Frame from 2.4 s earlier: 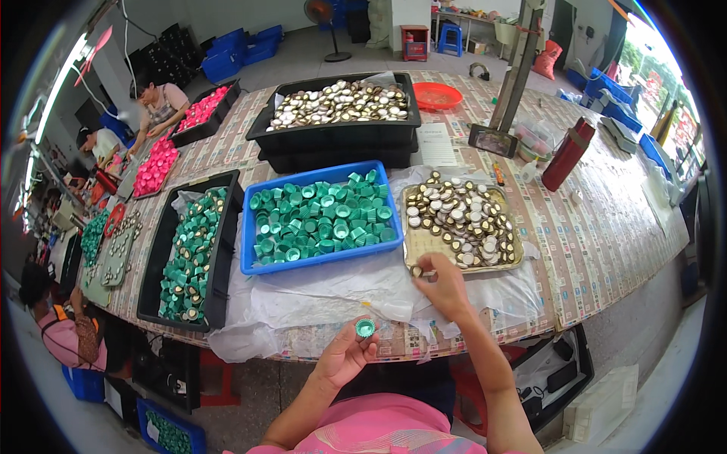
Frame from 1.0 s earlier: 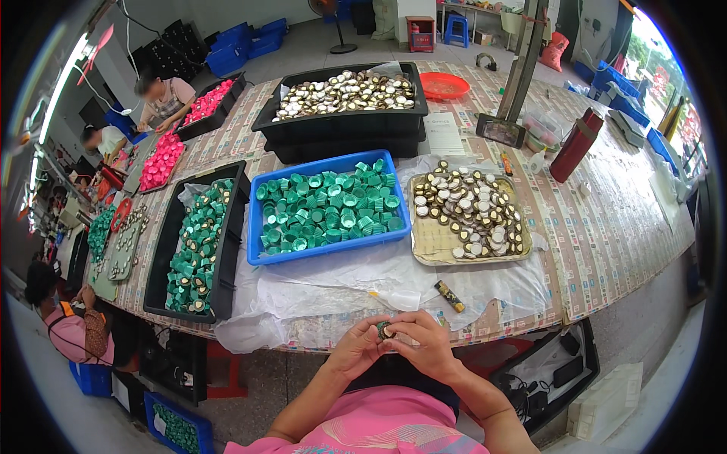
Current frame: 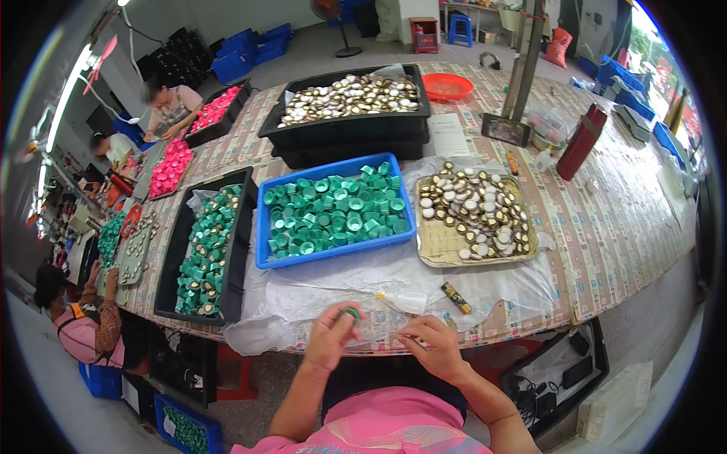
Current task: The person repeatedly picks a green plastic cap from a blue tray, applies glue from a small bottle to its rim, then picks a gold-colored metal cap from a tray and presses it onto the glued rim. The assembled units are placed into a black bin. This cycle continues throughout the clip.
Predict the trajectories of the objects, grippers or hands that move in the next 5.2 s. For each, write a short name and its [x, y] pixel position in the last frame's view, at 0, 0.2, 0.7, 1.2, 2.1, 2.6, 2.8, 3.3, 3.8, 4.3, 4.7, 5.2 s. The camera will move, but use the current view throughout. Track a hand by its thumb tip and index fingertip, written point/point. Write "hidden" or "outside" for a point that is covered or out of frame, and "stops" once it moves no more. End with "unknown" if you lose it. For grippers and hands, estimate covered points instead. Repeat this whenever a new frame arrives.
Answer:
green plastic cap: [351, 314] [238, 276] hidden hidden hidden hidden hidden hidden hidden hidden hidden hidden
gold metal cap: [259, 284] [239, 274] hidden hidden hidden hidden hidden hidden hidden hidden hidden hidden
small translucent glue bottle: [407, 303] [407, 303] [407, 303] [407, 303] [407, 303] [407, 303] [407, 303] [407, 303] [407, 303] [408, 304] [426, 314] [436, 322]
handful of green plastic caps: hidden hidden hidden hidden hidden [307, 213] [298, 220] [300, 246] [319, 260] [320, 257] [351, 309] [373, 323]
left hand: [350, 316]/[355, 304] [240, 279]/[233, 266] [218, 281]/[211, 255] [213, 253]/[208, 241] [344, 221]/[339, 205] [321, 208]/[317, 209] [295, 199]/[302, 199] [293, 223]/[308, 217] [322, 249]/[324, 235] [324, 249]/[327, 235] [345, 292]/[358, 279] [375, 315]/[380, 298]
right hand: [404, 340]/[403, 333] [408, 337]/[407, 331] [404, 345]/[402, 338] [397, 349]/[395, 343] [398, 354]/[395, 345] [400, 348]/[399, 341] [400, 341]/[399, 335] [422, 311]/[422, 305] [411, 315]/[420, 292] [408, 316]/[416, 296] [418, 326]/[430, 310] [424, 333]/[442, 315]

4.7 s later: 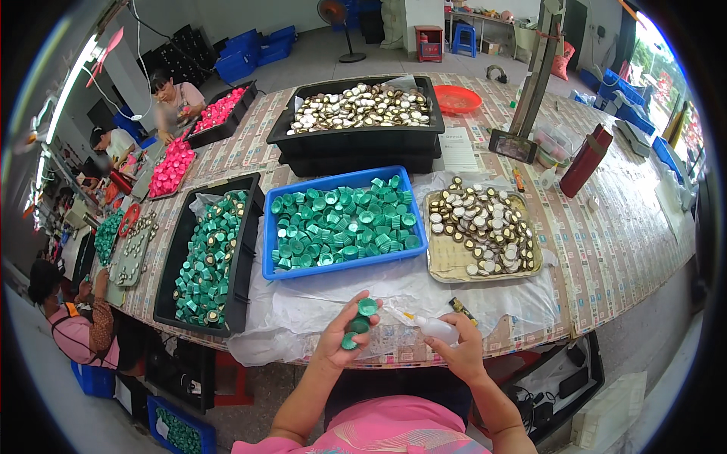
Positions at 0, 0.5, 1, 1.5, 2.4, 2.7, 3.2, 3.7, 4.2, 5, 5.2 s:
small translucent glue bottle: [435, 329] [447, 338] [445, 338] [443, 341] [419, 329] [420, 319] stops
handful of green plastic caps: [359, 323] [381, 337] [387, 341] [386, 345] [370, 344] [371, 344] [377, 343] [382, 348] [390, 353] [393, 357] [393, 358]
gold metal cap: hidden hidden hidden hidden hidden hidden [448, 233] [443, 253] [411, 339] [410, 346] [410, 346]
left hand: [353, 307]/[366, 293] [383, 329]/[388, 312] [390, 327]/[394, 316] [394, 338]/[393, 320] [361, 322]/[381, 320] [362, 325]/[378, 320] [371, 331]/[385, 319] [378, 339]/[387, 325] [394, 346]/[396, 330] [402, 354]/[405, 336] [402, 356]/[404, 337]
right hand: [426, 341]/[438, 324] [433, 348]/[452, 330] [432, 347]/[449, 330] [431, 351]/[446, 334] [414, 336]/[425, 322] [434, 293]/[435, 284] [447, 238]/[449, 227] [440, 259]/[443, 250] [413, 350]/[417, 337] [417, 357]/[417, 345] [418, 358]/[418, 346]

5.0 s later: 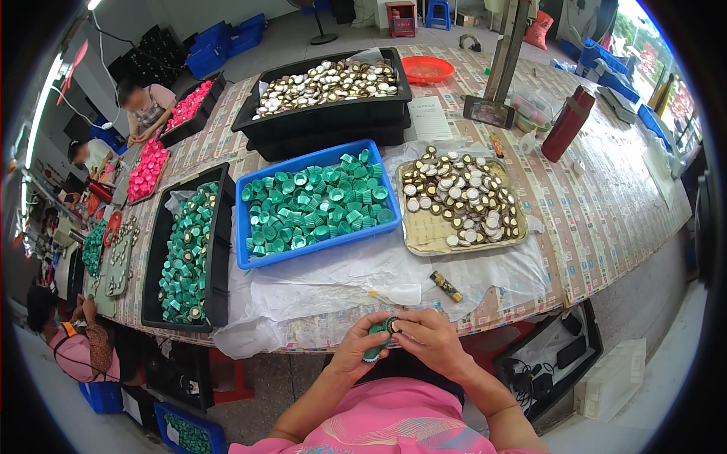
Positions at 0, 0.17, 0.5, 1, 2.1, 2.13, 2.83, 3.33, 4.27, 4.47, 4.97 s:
small translucent glue bottle: [401, 295] [401, 295] [401, 295] [401, 295] [401, 295] [401, 295] [401, 295] [403, 298] [427, 325] [425, 324] [433, 321]
handful of green plastic caps: [377, 338] [377, 339] [378, 339] [380, 341] [293, 309] [272, 303] [266, 302] [351, 317] [376, 329] [377, 329] [368, 320]
gold metal cap: [393, 326] [393, 326] [394, 327] [389, 326] [309, 302] [287, 291] hidden hidden hidden hidden hidden
left hand: [386, 335]/[388, 316] [386, 337]/[387, 317] [388, 337]/[390, 317] [386, 329]/[389, 317] [315, 311]/[310, 301] [289, 301]/[283, 291] [266, 295]/[264, 281] [345, 303]/[355, 297] [369, 319]/[382, 309] [372, 320]/[383, 308] [379, 327]/[372, 306]
right hand: [401, 337]/[399, 325] [402, 338]/[400, 326] [403, 339]/[400, 326] [396, 339]/[399, 320] [397, 340]/[397, 328] [399, 339]/[399, 328] [411, 304]/[412, 287] [404, 310]/[411, 290] [416, 334]/[430, 316] [416, 333]/[429, 316] [422, 327]/[439, 313]

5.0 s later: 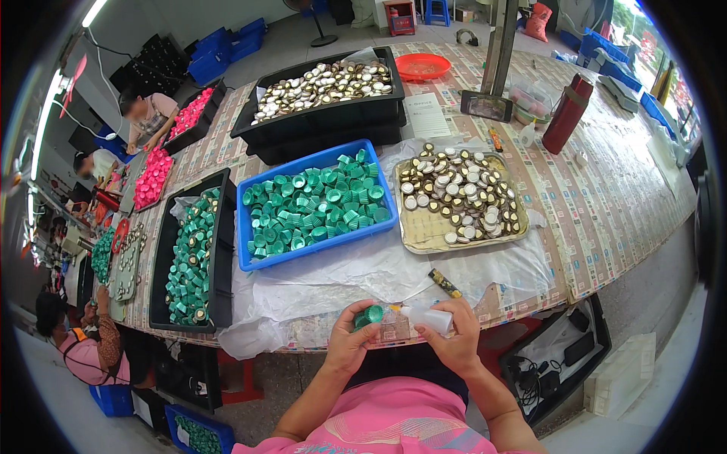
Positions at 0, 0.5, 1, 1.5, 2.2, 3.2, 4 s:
small translucent glue bottle: [428, 319] [403, 309] [403, 302] stops
handful of green plastic caps: [367, 319] [365, 322] [368, 326] [367, 325] [369, 327] [376, 335] [380, 336]
gold metal cap: hidden hidden hidden hidden [429, 222] [384, 323] [391, 328]
left hand: [377, 326]/[370, 305] [365, 327]/[364, 301] [361, 327]/[372, 304] [358, 322]/[373, 301] [358, 316]/[376, 303] [368, 321]/[387, 311] [376, 328]/[390, 315]
right hand: [419, 326]/[436, 311] [402, 315]/[408, 300] [442, 213]/[435, 206] [426, 221]/[419, 215] [434, 232]/[427, 218] [394, 336]/[390, 318] [402, 339]/[396, 324]

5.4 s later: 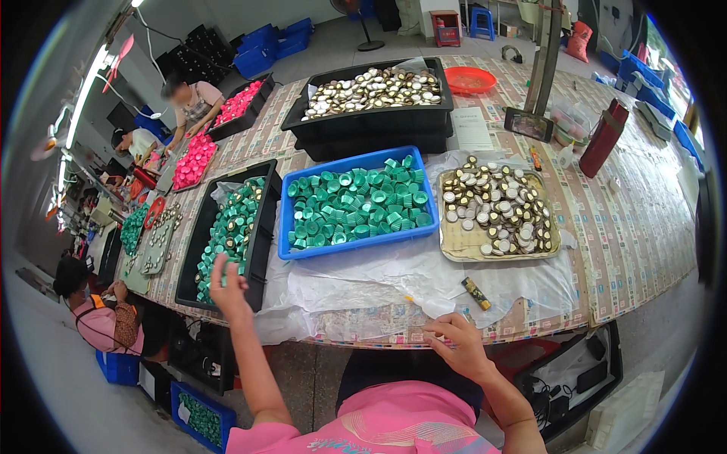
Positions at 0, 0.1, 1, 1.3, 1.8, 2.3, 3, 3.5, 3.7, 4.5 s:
small translucent glue bottle: [435, 305] [435, 305] [446, 310] [453, 326] [453, 335] [449, 336] [456, 327] [431, 313] stops
handful of green plastic caps: [225, 279] [213, 282] [385, 328] [391, 329] [399, 335] [403, 337] [394, 325] [392, 324] [397, 325] [396, 333]
left hand: [232, 263]/[226, 256] [214, 263]/[208, 257] [383, 319]/[396, 298] [388, 317]/[402, 304] [391, 322]/[408, 314] [399, 328]/[411, 315] [403, 334]/[399, 310] [390, 333]/[392, 304] [390, 332]/[400, 305] [391, 337]/[402, 313]
right hand: [431, 343]/[429, 330] [435, 336]/[434, 324] [441, 321]/[449, 304] [446, 337]/[454, 318] [443, 345]/[458, 326] [443, 343]/[457, 327] [449, 333]/[466, 319] [428, 321]/[443, 305] [434, 312]/[445, 297] [465, 219]/[471, 212]

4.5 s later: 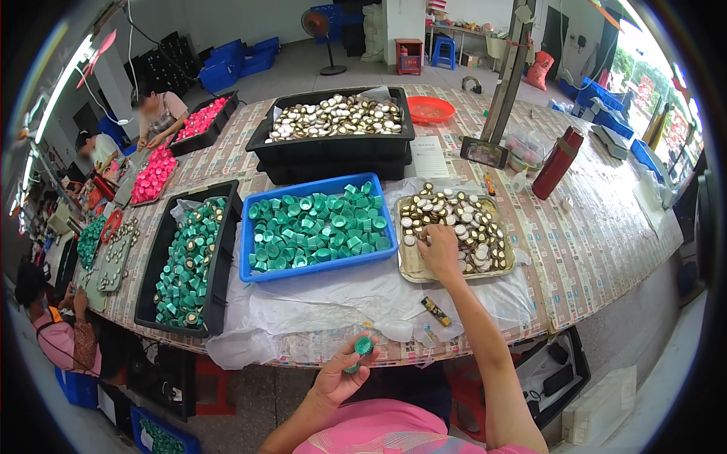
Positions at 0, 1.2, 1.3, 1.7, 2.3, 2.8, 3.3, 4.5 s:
small translucent glue bottle: [393, 330] [393, 330] [393, 330] [393, 330] [393, 330] [393, 330] [393, 330] [416, 347]
handful of green plastic caps: [359, 353] [371, 355] [371, 355] [371, 356] [368, 356] [367, 358] [230, 308] [362, 336]
gold metal cap: [425, 238] [385, 350] [385, 350] [387, 352] [380, 352] [377, 352] hidden hidden
left hand: [355, 356]/[364, 334] [374, 358]/[382, 339] [375, 359]/[381, 340] [379, 362]/[382, 341] [380, 355]/[387, 344] [379, 357]/[384, 347] [237, 299]/[233, 291] [347, 336]/[362, 325]
right hand: [420, 242]/[426, 236] [391, 361]/[391, 348] [389, 361]/[391, 349] [390, 363]/[392, 351] [390, 364]/[387, 352] [389, 365]/[389, 353] [390, 364]/[388, 358] [405, 355]/[419, 336]

